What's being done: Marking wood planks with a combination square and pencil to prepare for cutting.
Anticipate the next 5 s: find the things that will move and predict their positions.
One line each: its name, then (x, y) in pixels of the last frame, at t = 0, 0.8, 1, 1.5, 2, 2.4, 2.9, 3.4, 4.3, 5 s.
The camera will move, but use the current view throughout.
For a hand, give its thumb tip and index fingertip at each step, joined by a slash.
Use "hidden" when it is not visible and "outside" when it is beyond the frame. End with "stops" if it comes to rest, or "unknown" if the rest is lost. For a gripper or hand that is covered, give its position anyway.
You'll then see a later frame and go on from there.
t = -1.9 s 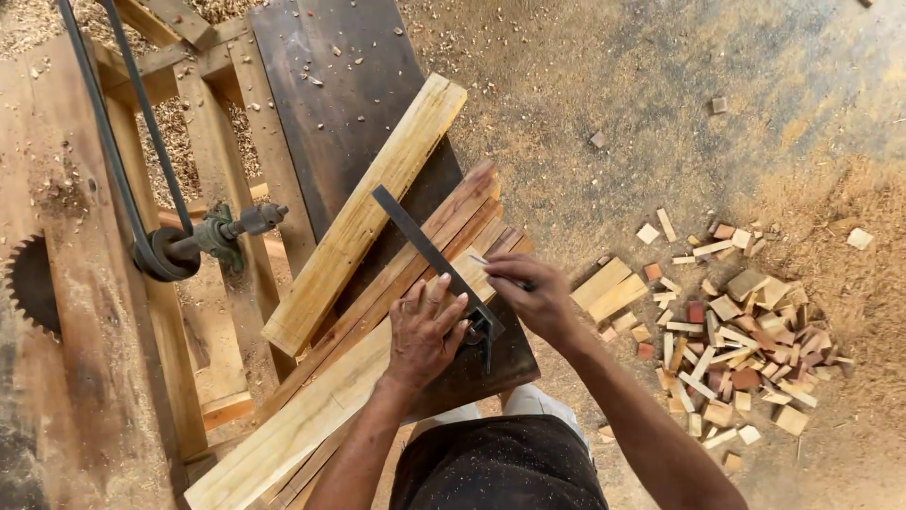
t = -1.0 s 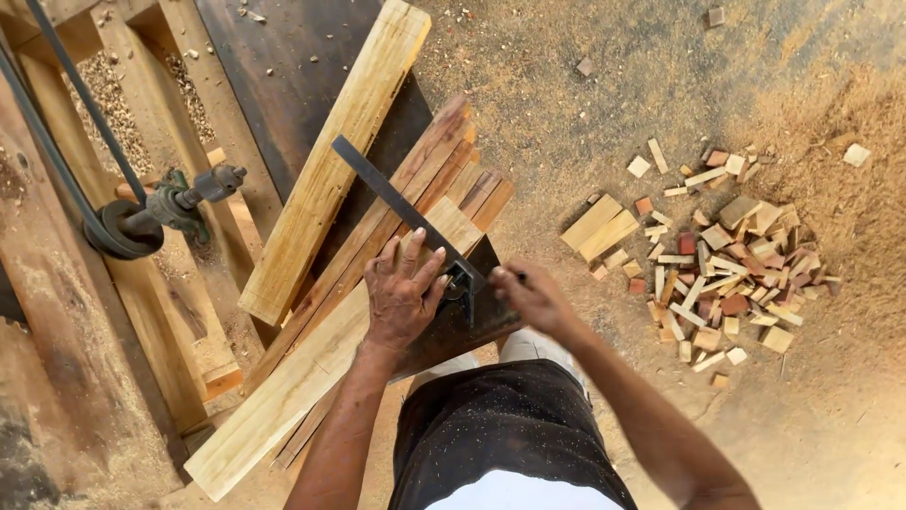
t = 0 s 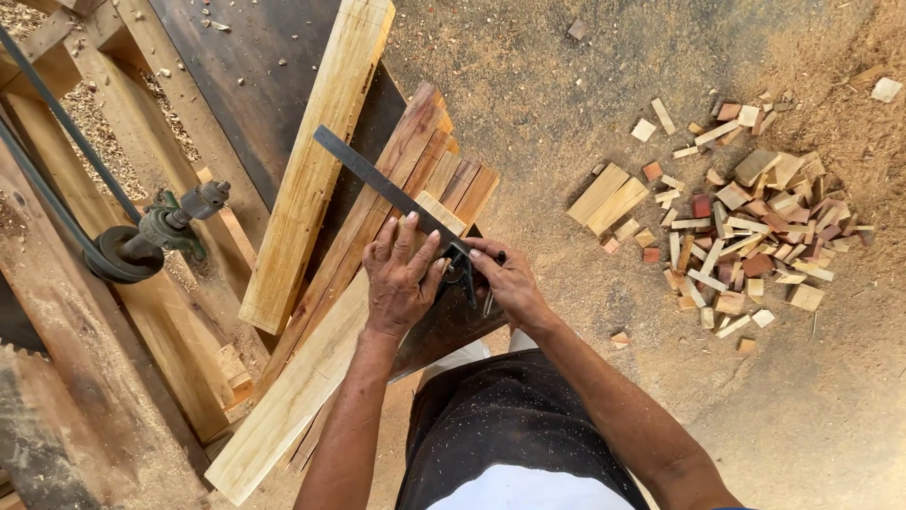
combination square: (419, 215) (430, 231) (429, 233) (432, 219) (550, 186) (629, 141) (633, 154) (542, 149) (468, 208) (488, 199)
marking pen: (494, 280) (471, 219) (465, 223) (563, 275) (626, 231) (706, 206) (716, 223) (624, 239) (564, 272) (569, 251)
pale plank with mortise slots: (331, 347) (340, 359) (349, 361) (357, 343) (365, 328) (251, 281) (375, 323) (378, 272) stops
left hand: (444, 263)/(437, 237) (460, 278)/(455, 254) (461, 281)/(454, 257) (464, 271)/(459, 246) (415, 328)/(352, 277) (227, 278)/(228, 264) (326, 355)/(383, 369) (538, 236)/(533, 196) (412, 201)/(409, 189) (456, 209)/(455, 175)
right hand: (473, 252)/(461, 246) (457, 228)/(451, 217) (457, 235)/(450, 224) (539, 252)/(538, 257) (591, 226)/(580, 214) (670, 191)/(665, 173) (680, 209)/(674, 193) (585, 222)/(580, 199) (539, 271)/(538, 260) (539, 251)/(543, 243)

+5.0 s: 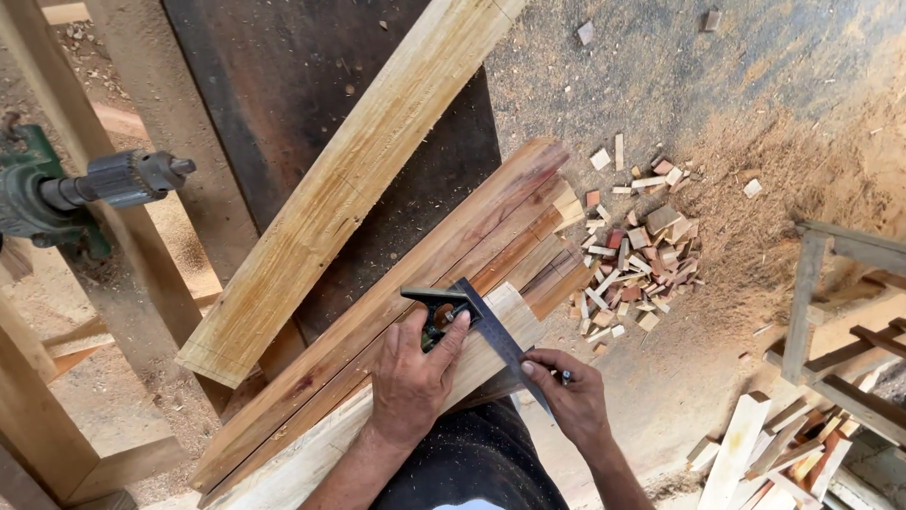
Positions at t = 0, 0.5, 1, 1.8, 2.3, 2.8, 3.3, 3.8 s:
combination square: (478, 323) (479, 328) (475, 328) (468, 331) (465, 332) (464, 334) (443, 324) (445, 329)
marking pen: (561, 375) (559, 369) (557, 364) (557, 377) (554, 375) (579, 397) (527, 356) (526, 354)
left hand: (459, 350)/(467, 316) (458, 352)/(473, 320) (455, 352)/(468, 321) (442, 360)/(459, 325) (439, 358)/(455, 327) (435, 360)/(448, 324) stops
right hand: (528, 372)/(525, 360) (528, 364)/(524, 371) (529, 362)/(524, 372) (541, 383)/(537, 364) (521, 369)/(511, 353) (560, 403)/(550, 394) (502, 359)/(494, 357) (503, 358)/(495, 363)

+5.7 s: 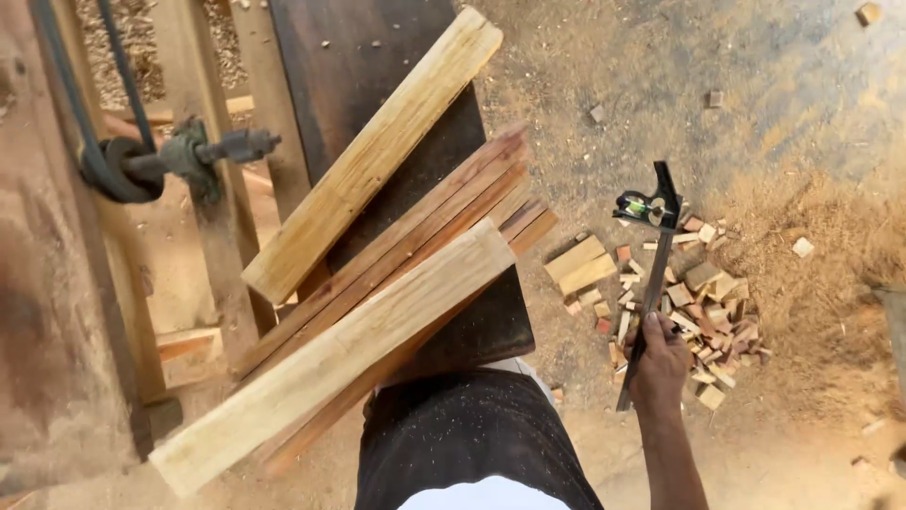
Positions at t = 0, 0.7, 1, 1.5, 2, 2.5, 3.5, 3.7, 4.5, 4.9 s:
combination square: (657, 255) (624, 275) (632, 281) (609, 269) (618, 267) (608, 276) (613, 283) (610, 265) (590, 256) (583, 255)
pale plank with mortise slots: (340, 354) (324, 374) (314, 346) (321, 367) (294, 258) (294, 158) (288, 202) stops
reddish plank with dark patches: (382, 248) (382, 248) (382, 248) (382, 248) (382, 248) (382, 248) (318, 248) (332, 272) (315, 311) (328, 329)
right hand: (651, 322)/(645, 323) (628, 336)/(616, 332) (632, 334)/(619, 329) (612, 320)/(603, 318) (616, 320)/(606, 320) (606, 323)/(595, 321) (615, 332)/(605, 330) (611, 311)/(601, 310) (593, 306)/(585, 302) (588, 302)/(577, 301)

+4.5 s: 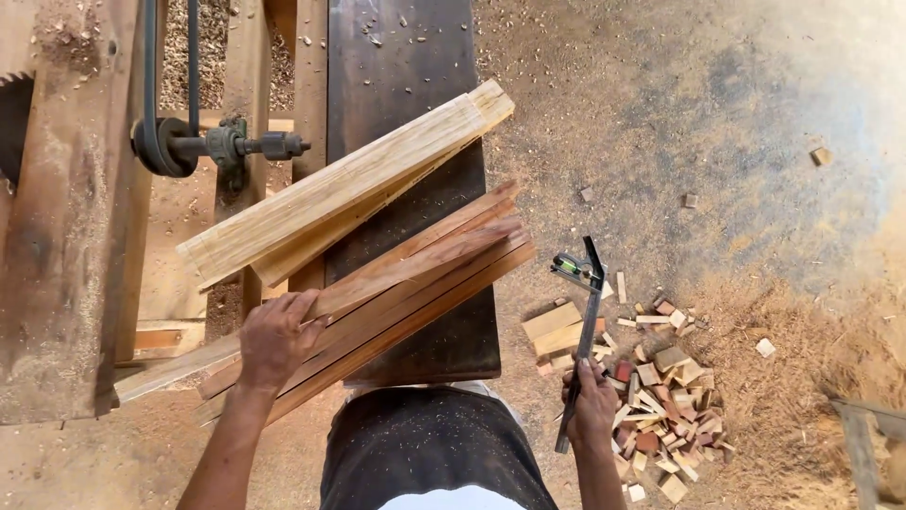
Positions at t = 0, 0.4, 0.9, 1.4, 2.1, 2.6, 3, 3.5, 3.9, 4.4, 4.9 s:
combination square: (587, 315) (580, 313) (582, 314) (585, 318) (636, 327) (618, 334) (601, 340) (595, 362) (579, 349) (571, 344) (564, 339)
reddish plank with dark patches: (328, 303) (339, 326) (344, 333) (340, 340) (399, 333) (379, 346) (334, 312) (326, 176) (309, 179) stops
light reddish plank with a cross streak: (382, 269) (382, 269) (382, 269) (382, 269) (382, 269) (382, 269) (382, 269) (382, 269) (327, 241) (298, 222) (323, 256)
left hand: (330, 322)/(317, 294) (341, 363)/(332, 322) (348, 366)/(317, 307) (358, 370)/(326, 321) (370, 354)/(372, 326) (381, 365)/(371, 325) (357, 341)/(336, 272) (342, 204)/(326, 169) (356, 259)/(334, 262) (311, 221)/(309, 252) (316, 255)/(337, 278)
right hand: (583, 363)/(576, 358) (579, 359)/(568, 356) (580, 359)/(571, 356) (583, 362)/(572, 359) (625, 382)/(619, 390) unknown

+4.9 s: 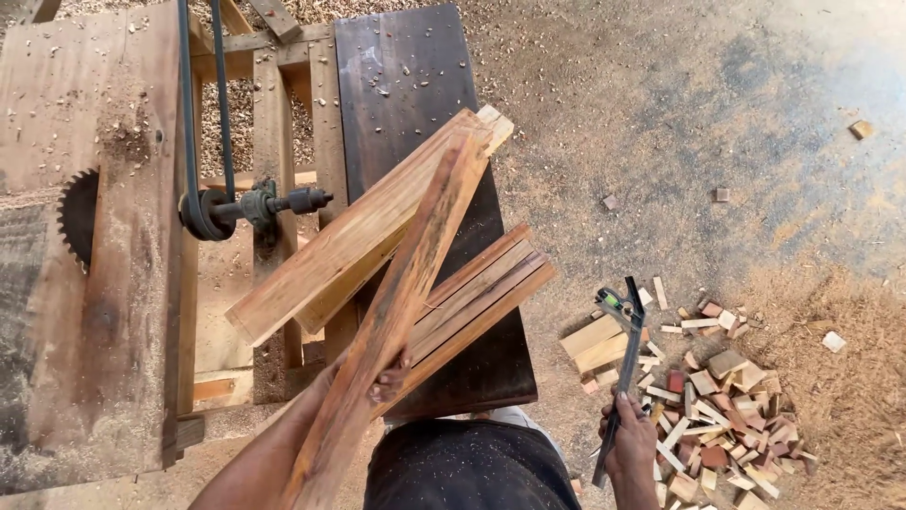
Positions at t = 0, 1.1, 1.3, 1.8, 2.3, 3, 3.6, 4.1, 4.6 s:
light reddish plank with a cross streak: (385, 315) (366, 232) stops
red-brown plank: (422, 312) (422, 312) (396, 321) (381, 294) (392, 316) (424, 300) (392, 305) (402, 292) (402, 292)
tan plank with a dark knot: (425, 326) (425, 326) (425, 326) (425, 326) (425, 326) (425, 326) (425, 326) (407, 332) (392, 326)
left hand: (369, 303)/(390, 322) (413, 290)/(383, 261) (416, 311)/(397, 301) (374, 268)/(371, 275) (391, 298)/(401, 329) (356, 282)/(412, 314) (391, 298)/(379, 267) (393, 345)/(379, 335) (363, 313)/(367, 330)
right hand: (622, 395)/(612, 391) (623, 409)/(614, 406) (624, 408)/(615, 405) (625, 412)/(616, 410) (614, 410)/(604, 405) (609, 406)/(601, 401) (610, 400)/(603, 397) (625, 392)/(620, 394) (630, 390)/(623, 390)

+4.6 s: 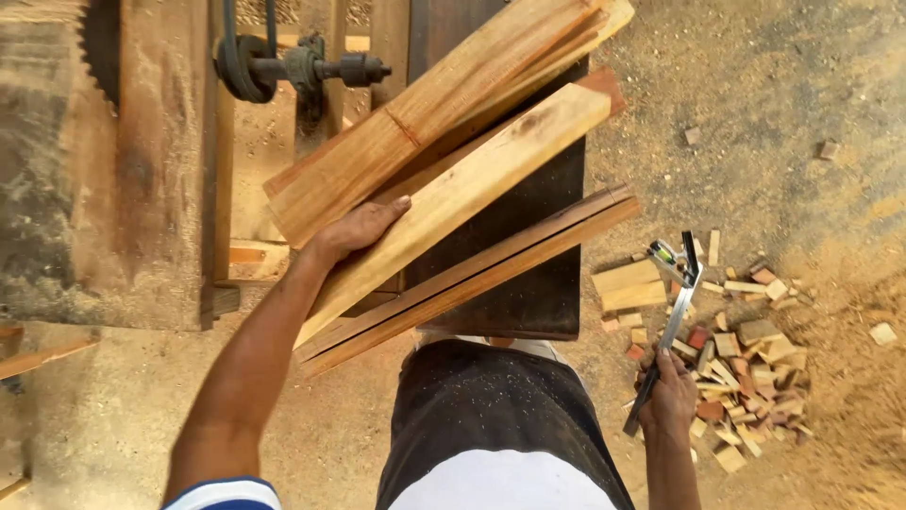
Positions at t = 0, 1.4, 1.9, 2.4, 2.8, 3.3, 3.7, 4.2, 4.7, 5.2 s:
combination square: (675, 309) (649, 324) (657, 322) (648, 325) (643, 318) (638, 314) (650, 326) (641, 316) (659, 324) (653, 320)
tan plank with a dark knot: (442, 213) (494, 224) (483, 209) (503, 177) (597, 143) stops
reddish-brown streaked plank: (467, 272) (467, 272) (467, 272) (467, 272) (483, 253) (454, 218) (446, 229) (429, 183) stops
left hand: (405, 201)/(404, 223) (396, 268)/(422, 298) (414, 264)/(429, 290) (435, 177)/(413, 185) (475, 265)/(458, 243) (430, 224)/(412, 238) (430, 201)/(420, 216) (487, 288)/(469, 251) (460, 293)/(473, 314) (454, 287)/(459, 298)
right hand: (664, 352)/(656, 351) (636, 364)/(628, 359) (646, 361)/(638, 359) (636, 363)/(627, 359) (631, 353)/(623, 350) (627, 350)/(619, 345) (637, 362)/(629, 359) (628, 352)/(622, 353) (646, 358)/(637, 354) (640, 357)/(632, 353)

